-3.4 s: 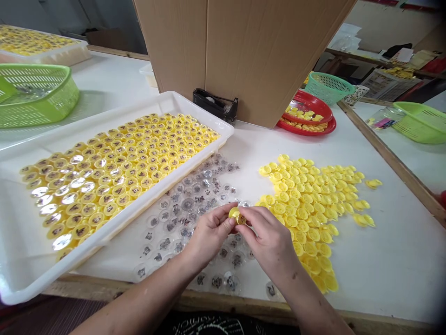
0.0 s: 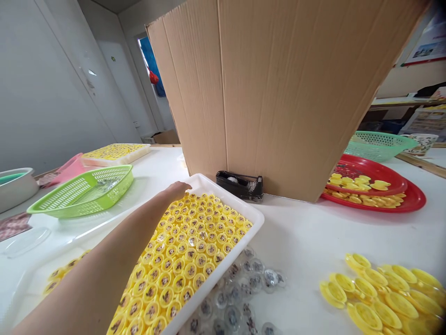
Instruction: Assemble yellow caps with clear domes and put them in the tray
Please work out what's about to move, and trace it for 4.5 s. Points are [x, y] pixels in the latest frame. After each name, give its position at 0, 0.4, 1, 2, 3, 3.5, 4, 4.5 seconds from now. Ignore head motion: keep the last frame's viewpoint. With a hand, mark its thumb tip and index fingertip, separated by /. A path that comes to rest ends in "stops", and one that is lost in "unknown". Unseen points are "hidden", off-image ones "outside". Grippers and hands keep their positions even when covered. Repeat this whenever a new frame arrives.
left hand: [190, 194]/[191, 190] [203, 210]/[208, 201] outside outside outside outside outside outside

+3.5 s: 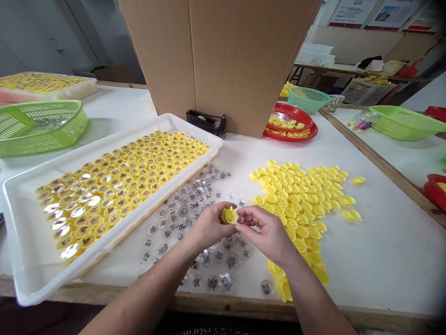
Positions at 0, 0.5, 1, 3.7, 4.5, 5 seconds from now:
clear printed dome: [240, 219] [234, 212] [228, 211] hidden hidden hidden
clear printed dome: hidden hidden hidden hidden [241, 200] [250, 212]
left hand: [239, 230]/[237, 209] [231, 208]/[231, 205] [226, 206]/[230, 204] unknown
right hand: [240, 226]/[236, 215] [235, 216]/[232, 208] [232, 214]/[226, 207] [256, 201]/[257, 200] [240, 203]/[237, 199] [251, 208]/[250, 213]

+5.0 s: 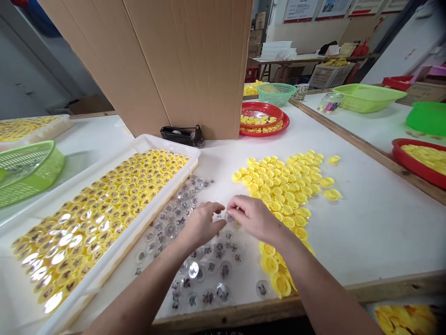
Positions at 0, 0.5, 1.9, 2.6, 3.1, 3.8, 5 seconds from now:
yellow plastic cap: hidden [233, 214] [209, 224] [204, 223] [212, 225] [212, 227] [211, 223]
clear printed dome: [229, 216] hidden [212, 223] [207, 223] [217, 224] stops
left hand: [221, 220]/[225, 212] [232, 220]/[236, 210] [215, 230]/[213, 218] [212, 231]/[215, 219] [216, 234]/[220, 221] [214, 236]/[224, 222] [215, 232]/[222, 215]
right hand: [230, 212]/[229, 217] [239, 239]/[236, 242] [216, 227]/[207, 219] [211, 225]/[203, 218] [219, 228]/[216, 221] [217, 233]/[210, 219] [218, 228]/[212, 220]

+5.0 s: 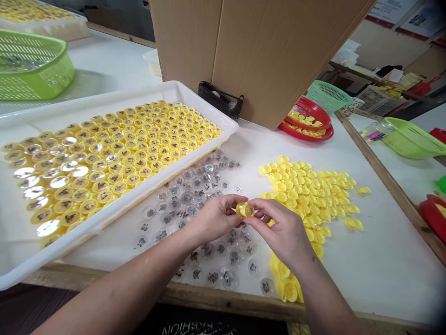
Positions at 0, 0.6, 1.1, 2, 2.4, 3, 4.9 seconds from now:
left hand: [246, 221]/[256, 205] [247, 222]/[255, 207] [243, 221]/[249, 208] [242, 221]/[251, 215] [243, 220]/[249, 209] [244, 211]/[244, 203] [179, 102]/[178, 99]

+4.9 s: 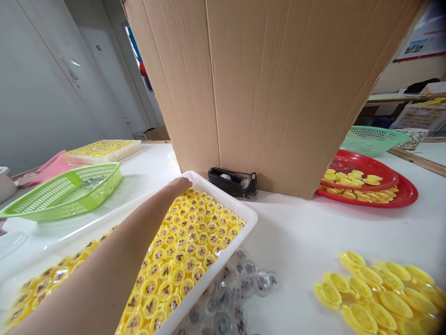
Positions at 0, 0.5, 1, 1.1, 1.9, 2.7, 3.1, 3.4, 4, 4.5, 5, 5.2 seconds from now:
yellow plastic cap: [328, 295] [328, 295] [328, 295] [328, 295] [328, 295] [328, 295] [328, 295] [324, 290] outside outside outside outside
left hand: [192, 189]/[191, 185] [186, 189]/[188, 185] [280, 288]/[275, 274] [276, 292]/[274, 286] outside outside [316, 320]/[309, 278] [333, 315]/[324, 286] outside unknown

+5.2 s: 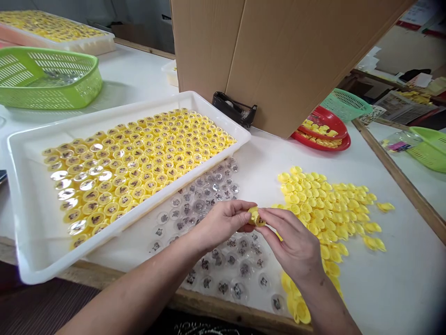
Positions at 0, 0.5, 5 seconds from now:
left hand: [259, 215]/[262, 210] [260, 216]/[264, 213] [184, 103]/[189, 104]

